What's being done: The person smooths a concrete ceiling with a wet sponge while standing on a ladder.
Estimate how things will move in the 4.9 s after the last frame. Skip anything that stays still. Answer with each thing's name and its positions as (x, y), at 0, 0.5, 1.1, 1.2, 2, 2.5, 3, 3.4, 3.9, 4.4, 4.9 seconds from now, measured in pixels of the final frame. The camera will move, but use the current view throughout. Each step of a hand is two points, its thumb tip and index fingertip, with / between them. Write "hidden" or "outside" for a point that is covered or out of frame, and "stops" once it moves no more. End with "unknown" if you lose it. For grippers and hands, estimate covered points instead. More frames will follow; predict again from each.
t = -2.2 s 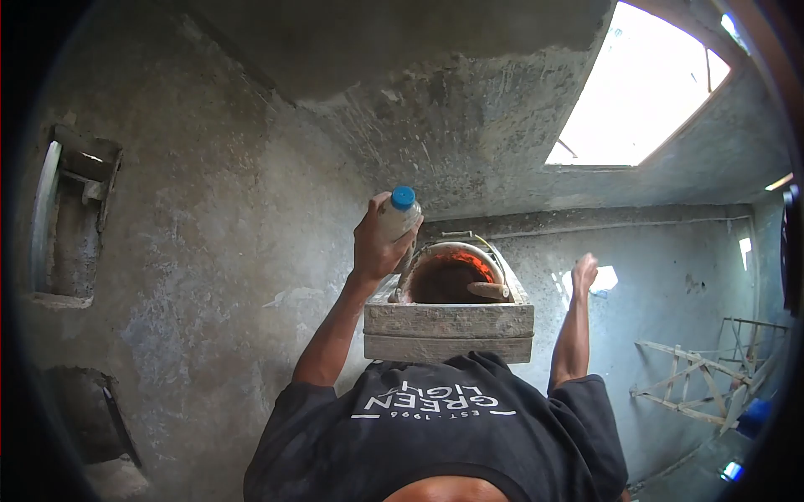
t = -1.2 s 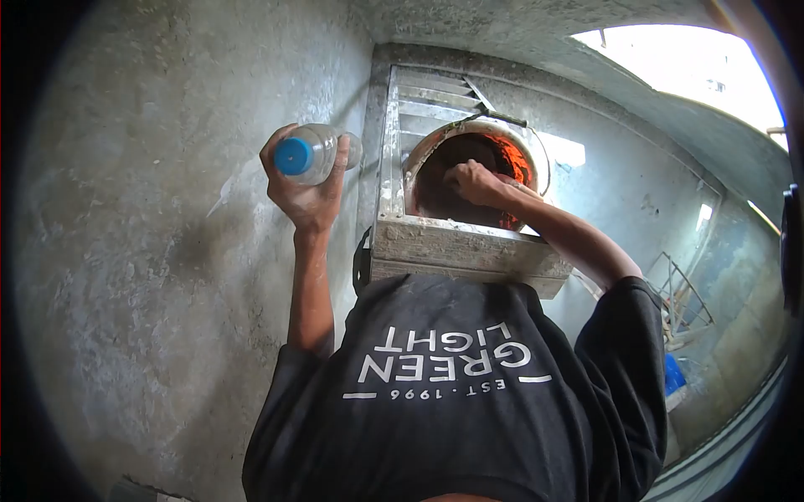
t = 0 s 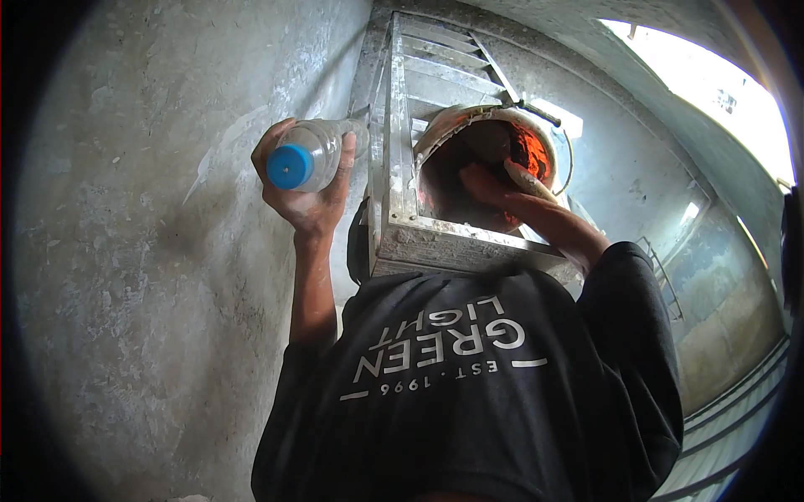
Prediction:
clear plastic bottle with blue cap: (314, 153) (314, 151) (324, 151) (332, 150) (502, 211) (492, 220) (435, 129) (399, 82) (407, 79) (420, 78) (430, 82)
small grey-brown sponge pad: hidden hidden (454, 177) (465, 165) (613, 124) (626, 118) hidden hidden hidden hidden hidden
left hand: (354, 141)/(292, 124) (356, 138)/(293, 120) (366, 140)/(299, 118) (372, 139)/(302, 116) (533, 207)/(493, 158) (522, 210)/(483, 178) (470, 129)/(399, 80) (430, 81)/(361, 43) (438, 81)/(373, 40) (452, 83)/(393, 38) (461, 87)/(406, 39)
right hand: (461, 179)/(462, 182) (465, 179)/(466, 177) (461, 176)/(455, 173) (476, 162)/(469, 157) (622, 129)/(616, 110) (633, 126)/(630, 106) unknown

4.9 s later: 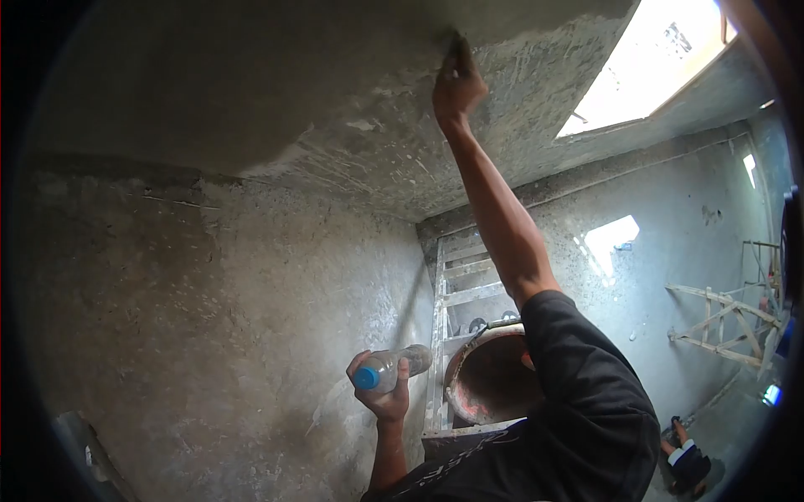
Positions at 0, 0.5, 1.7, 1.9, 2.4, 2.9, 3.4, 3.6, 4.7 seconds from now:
clear plastic bottle with blue cap: (388, 369) (384, 365) (390, 364) (392, 365) (386, 365) (389, 365) (385, 369) (382, 379) (470, 418)
small grey-brown sponge pad: (456, 44) (475, 33) (470, 36) (471, 36) (464, 36) (461, 40) (419, 127) (447, 206) (535, 369)
left hand: (405, 363)/(369, 354) (402, 359)/(365, 352) (407, 359)/(372, 350) (407, 359)/(373, 350) (402, 360)/(368, 351) (405, 360)/(370, 351) (399, 364)/(365, 355) (398, 373)/(361, 365) (481, 419)/(458, 401)
right hand: (456, 48)/(463, 36) (458, 42)/(475, 23) (470, 50)/(477, 28) (465, 47)/(480, 26) (459, 45)/(484, 30) (463, 56)/(481, 38) (422, 131)/(420, 115) (458, 197)/(449, 192) (545, 378)/(543, 342)

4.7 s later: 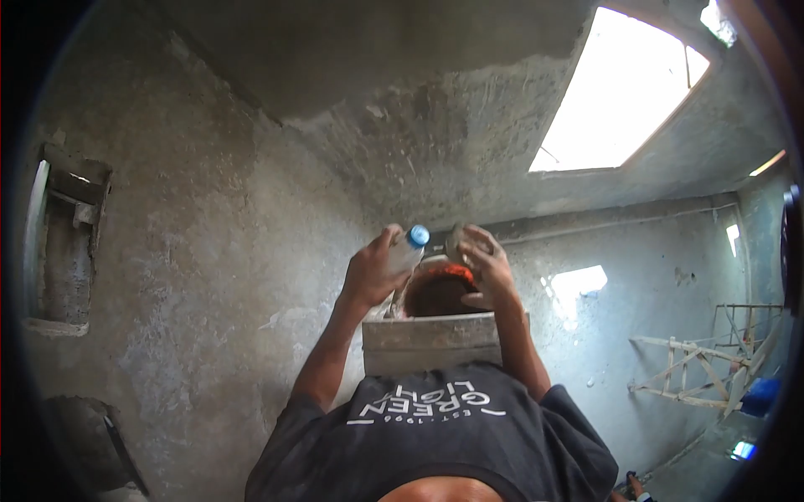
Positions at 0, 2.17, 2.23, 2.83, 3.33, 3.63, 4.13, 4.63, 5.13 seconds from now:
clear plastic bottle with blue cap: (403, 256) (367, 242) (366, 242) (357, 241) (343, 224) (342, 221) (345, 229) (347, 235) (344, 237)
small grey-brown sponge pad: (459, 245) (584, 273) (586, 289) (523, 232) (446, 92) (422, 16) (416, 21) (419, 26) (415, 31)
left hand: (412, 264)/(397, 231) (384, 237)/(364, 223) (382, 239)/(363, 226) (372, 235)/(349, 217) (359, 223)/(336, 205) (356, 223)/(334, 207) (360, 231)/(339, 216) (362, 236)/(340, 221) (356, 237)/(335, 223)
right hand: (464, 244)/(467, 230) (580, 274)/(579, 272) (572, 284)/(572, 289) (531, 225)/(528, 223) (447, 88)/(444, 85) (425, 27)/(419, 17) (424, 35)/(413, 23) (425, 40)/(413, 25) (417, 41)/(410, 28)

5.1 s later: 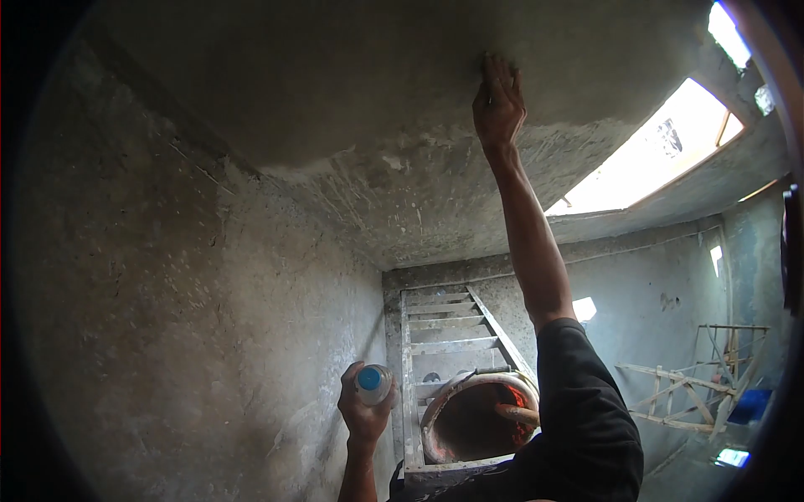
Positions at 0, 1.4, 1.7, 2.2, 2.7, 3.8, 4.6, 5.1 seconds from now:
clear plastic bottle with blue cap: (376, 385) (385, 383) (391, 380) (390, 379) (388, 382) (392, 383) (396, 388) (397, 390)
small grey-brown sponge pad: (495, 64) (491, 96) (490, 84) (499, 66) (522, 83) (555, 47) (528, 151) (511, 193)
left hand: (392, 382)/(362, 367) (404, 379)/(373, 363) (410, 379)/(379, 361) (411, 379)/(379, 359) (410, 380)/(375, 361) (413, 380)/(378, 361) (418, 384)/(382, 364) (417, 385)/(383, 367)
right hand: (493, 80)/(490, 57) (495, 115)/(485, 95) (495, 104)/(489, 84) (497, 90)/(493, 66) (520, 104)/(512, 82) (542, 67)/(548, 50) (531, 156)/(531, 134) (527, 183)/(515, 173)

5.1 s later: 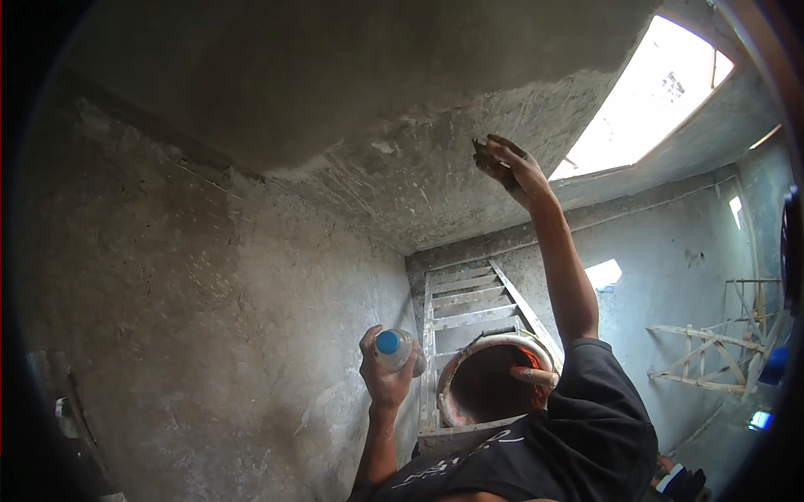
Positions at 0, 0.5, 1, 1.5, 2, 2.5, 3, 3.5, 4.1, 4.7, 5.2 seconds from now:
clear plastic bottle with blue cap: (396, 350) (396, 353) (399, 359) (444, 375) (471, 419) (480, 441) (483, 453) (475, 451) (473, 465) (470, 479) (484, 469)
small grey-brown sponge pad: (486, 156) (490, 169) (493, 189) (467, 315) (506, 371) (515, 402) (524, 420) (524, 432) (528, 438) (520, 450) (530, 434)
left hand: (415, 345)/(380, 329) (418, 350)/(381, 331) (419, 352)/(382, 335) (472, 381)/(443, 333) (495, 421)/(488, 384) (492, 448)/(507, 419) (496, 462)/(508, 434) (491, 466)/(498, 428) (491, 481)/(502, 432) (473, 496)/(500, 424) (504, 483)/(510, 429)
right hand: (497, 143)/(489, 137) (485, 174)/(485, 158) (486, 196)/(491, 171) (471, 328)/(468, 292) (509, 389)/(510, 356) (528, 387)/(507, 380) (553, 391)/(537, 389) (529, 423)/(522, 417) (546, 431)/(537, 413) (530, 449)/(540, 439) (549, 439)/(542, 428)

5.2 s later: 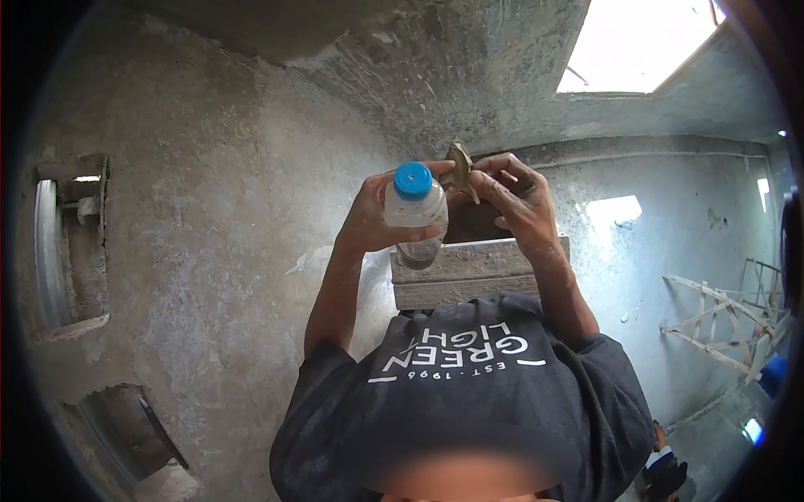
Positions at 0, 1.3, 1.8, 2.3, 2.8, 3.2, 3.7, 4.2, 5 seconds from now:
clear plastic bottle with blue cap: (416, 213) (413, 222) (409, 213) (412, 215) (415, 216) (401, 185) (374, 153) (375, 160) (382, 155)
small grey-brown sponge pad: (459, 172) (463, 183) (452, 163) (453, 164) (461, 177) (464, 139) outside outside outside
left hand: (439, 239)/(441, 170) (434, 245)/(440, 186) (429, 231)/(430, 169) (435, 234)/(432, 182) (431, 237)/(442, 181) (421, 200)/(428, 151) (389, 160)/(391, 132) (389, 165)/(391, 140) (398, 164)/(400, 140)
right hand: (478, 178)/(476, 177) (471, 199)/(475, 194) (457, 187)/(457, 174) (476, 175)/(471, 174) (460, 177)/(457, 157) (463, 147)/(462, 134) outside outside outside

